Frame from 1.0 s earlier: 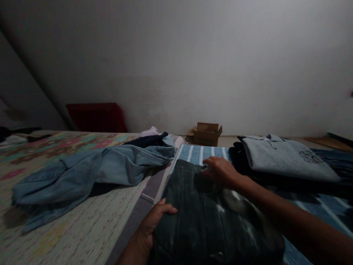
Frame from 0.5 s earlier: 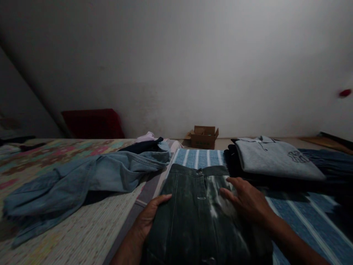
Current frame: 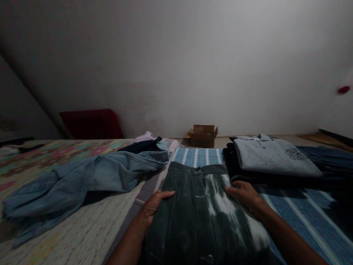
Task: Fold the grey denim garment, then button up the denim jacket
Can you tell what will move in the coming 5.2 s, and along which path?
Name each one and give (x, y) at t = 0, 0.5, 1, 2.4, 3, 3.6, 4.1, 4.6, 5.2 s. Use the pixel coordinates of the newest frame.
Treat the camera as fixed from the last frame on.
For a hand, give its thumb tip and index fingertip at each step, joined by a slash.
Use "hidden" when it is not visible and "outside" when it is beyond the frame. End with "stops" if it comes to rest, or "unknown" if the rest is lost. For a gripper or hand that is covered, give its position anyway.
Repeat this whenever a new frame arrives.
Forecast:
right hand: (225, 187)/(228, 187) (226, 190)/(224, 183) (225, 190)/(224, 184) (221, 178)/(223, 174) (203, 182)/(204, 173) (204, 187)/(206, 172) (253, 252)/(232, 230) (252, 256)/(234, 235) (236, 258)/(222, 238)

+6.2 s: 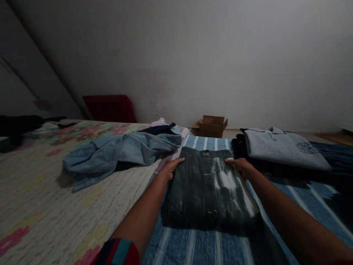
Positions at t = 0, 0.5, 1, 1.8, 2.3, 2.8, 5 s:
grey tie-dye denim jacket: (208, 188) (209, 166) (230, 259) (229, 257) (227, 258) (224, 253) outside
left hand: (187, 159)/(185, 162) (180, 143)/(181, 139) outside (184, 185)/(181, 183) (207, 183)/(198, 183) (210, 185)/(201, 185) (218, 232)/(203, 239)
right hand: (225, 162)/(229, 164) (236, 145)/(237, 141) outside/(289, 264) outside outside unknown

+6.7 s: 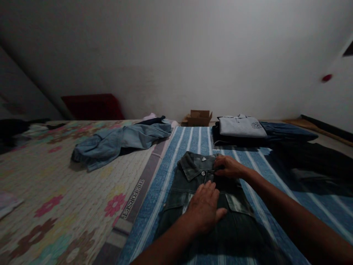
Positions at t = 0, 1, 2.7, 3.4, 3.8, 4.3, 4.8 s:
grey tie-dye denim jacket: (208, 202) (206, 203) (208, 202) (208, 193) (207, 192) (210, 191) (213, 189)
left hand: (227, 212)/(221, 193) (233, 218)/(224, 194) (225, 212)/(213, 188) (219, 209)/(212, 188) (218, 208)/(212, 188) (212, 200)/(211, 183) (230, 158)/(231, 157)

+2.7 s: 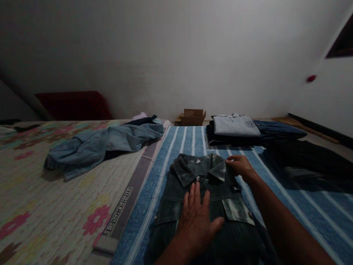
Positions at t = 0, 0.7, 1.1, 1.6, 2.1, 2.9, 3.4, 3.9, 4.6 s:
grey tie-dye denim jacket: (204, 208) (203, 199) (202, 198) (205, 196) (209, 193) (216, 189) (214, 187) (214, 186) (216, 184)
left hand: (222, 219)/(209, 192) (215, 216)/(207, 192) (215, 215)/(207, 192) (208, 206)/(207, 187) (225, 159)/(226, 158) (230, 152)/(229, 151) (229, 153)/(227, 152) (223, 156)/(224, 154) (225, 154)/(228, 153)
right hand: (223, 161)/(224, 162) (223, 161)/(225, 160) (223, 161)/(225, 162) (225, 169)/(227, 163) (228, 168)/(228, 161) (225, 166)/(222, 165) (232, 156)/(224, 158) (225, 161)/(220, 159) unknown

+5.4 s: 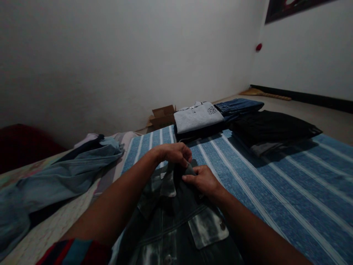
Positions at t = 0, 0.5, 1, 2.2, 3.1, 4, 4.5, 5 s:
grey tie-dye denim jacket: (178, 218) (173, 210) (172, 202) (174, 207) (177, 221) (176, 241) (171, 247) (174, 246)
left hand: (186, 168)/(189, 165) (168, 182)/(175, 180) (152, 192)/(161, 193) (180, 173)/(181, 172) (196, 171)/(201, 168) (191, 169)/(193, 167) (201, 208)/(190, 183) (161, 217)/(160, 200)
right hand: (183, 179)/(188, 183) (182, 196)/(181, 198) (180, 225)/(180, 220) unknown

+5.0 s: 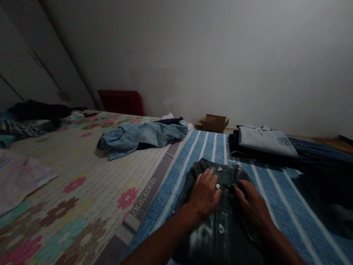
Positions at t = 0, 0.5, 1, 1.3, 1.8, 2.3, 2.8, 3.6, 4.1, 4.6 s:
grey tie-dye denim jacket: (218, 215) (213, 208) (211, 202) (211, 197) (212, 197) (213, 198) (216, 200) (220, 205) (222, 203) (228, 204)
left hand: (217, 189)/(218, 177) (191, 169)/(191, 172) (194, 166)/(190, 169) (195, 163)/(192, 166) (195, 164)/(192, 162) stops
right hand: (236, 187)/(235, 181) (199, 162)/(204, 169) (202, 160)/(205, 167) (203, 158)/(204, 165) (203, 158)/(203, 165) (229, 154)/(231, 157) (241, 164)/(243, 172) (250, 176)/(243, 171) (249, 172)/(242, 170) unknown

